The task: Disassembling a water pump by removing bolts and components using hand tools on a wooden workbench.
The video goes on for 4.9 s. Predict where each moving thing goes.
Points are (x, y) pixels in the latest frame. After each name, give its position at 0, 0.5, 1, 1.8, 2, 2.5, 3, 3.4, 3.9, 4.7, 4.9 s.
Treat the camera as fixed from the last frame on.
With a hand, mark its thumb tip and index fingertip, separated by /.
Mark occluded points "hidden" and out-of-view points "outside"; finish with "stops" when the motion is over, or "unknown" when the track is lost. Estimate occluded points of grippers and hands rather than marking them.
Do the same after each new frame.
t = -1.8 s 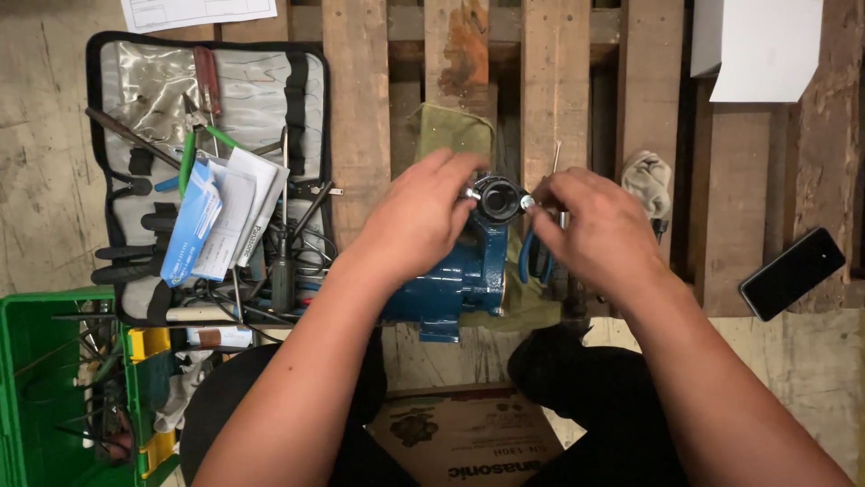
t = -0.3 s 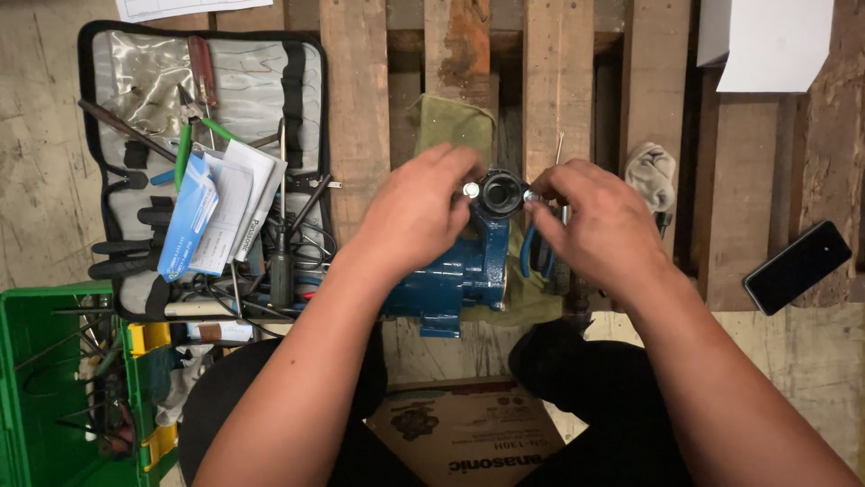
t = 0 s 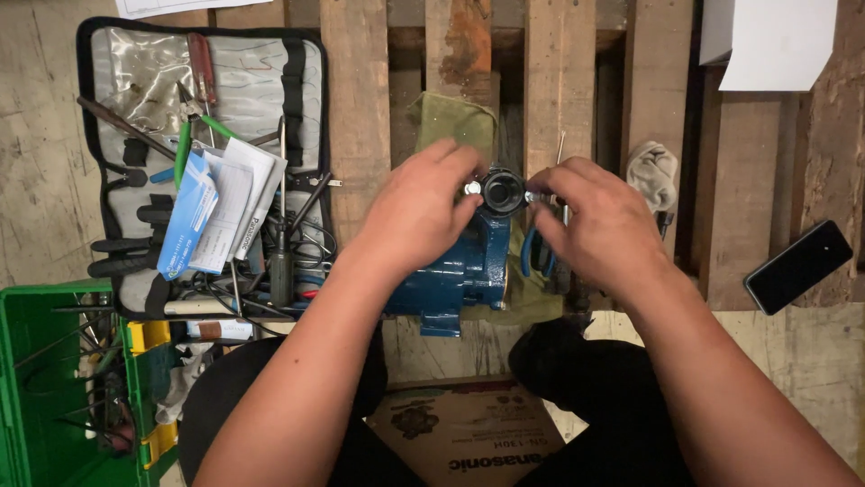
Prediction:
left hand: (476, 203)/(478, 173) (472, 209)/(485, 162) (469, 215)/(489, 150) (467, 213)/(475, 180) (462, 210)/(473, 178) (460, 212)/(464, 176) (458, 207)/(466, 177) (456, 206)/(465, 169) (456, 203)/(466, 167) (479, 212)/(474, 166) (472, 198)/(467, 193)
right hand: (534, 209)/(536, 190) (533, 206)/(535, 188) (534, 207)/(533, 183) (530, 206)/(533, 188) (532, 206)/(534, 189) (484, 207)/(482, 181) (473, 195)/(469, 185) (474, 200)/(475, 191) (466, 191)/(479, 182) (537, 175)/(530, 156) (537, 205)/(532, 187)

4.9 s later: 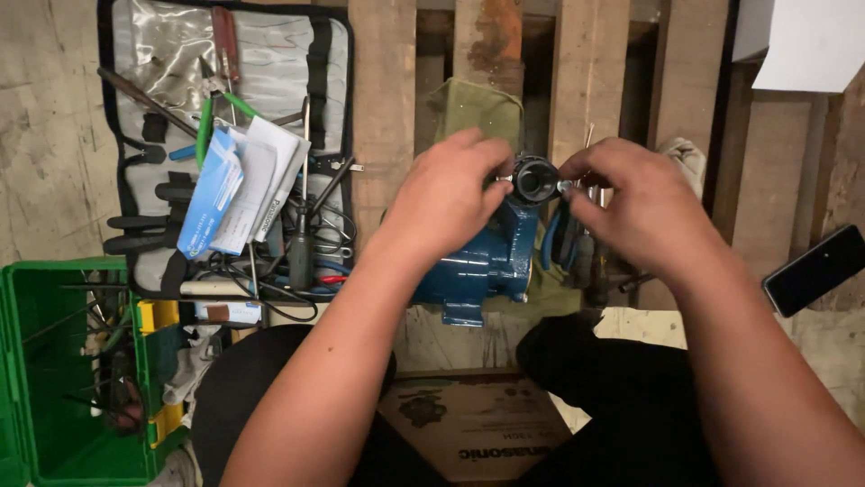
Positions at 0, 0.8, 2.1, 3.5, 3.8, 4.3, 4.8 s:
left hand: (506, 188)/(501, 183) (503, 185)/(519, 160) (504, 189)/(516, 142) (505, 190)/(518, 148) stops

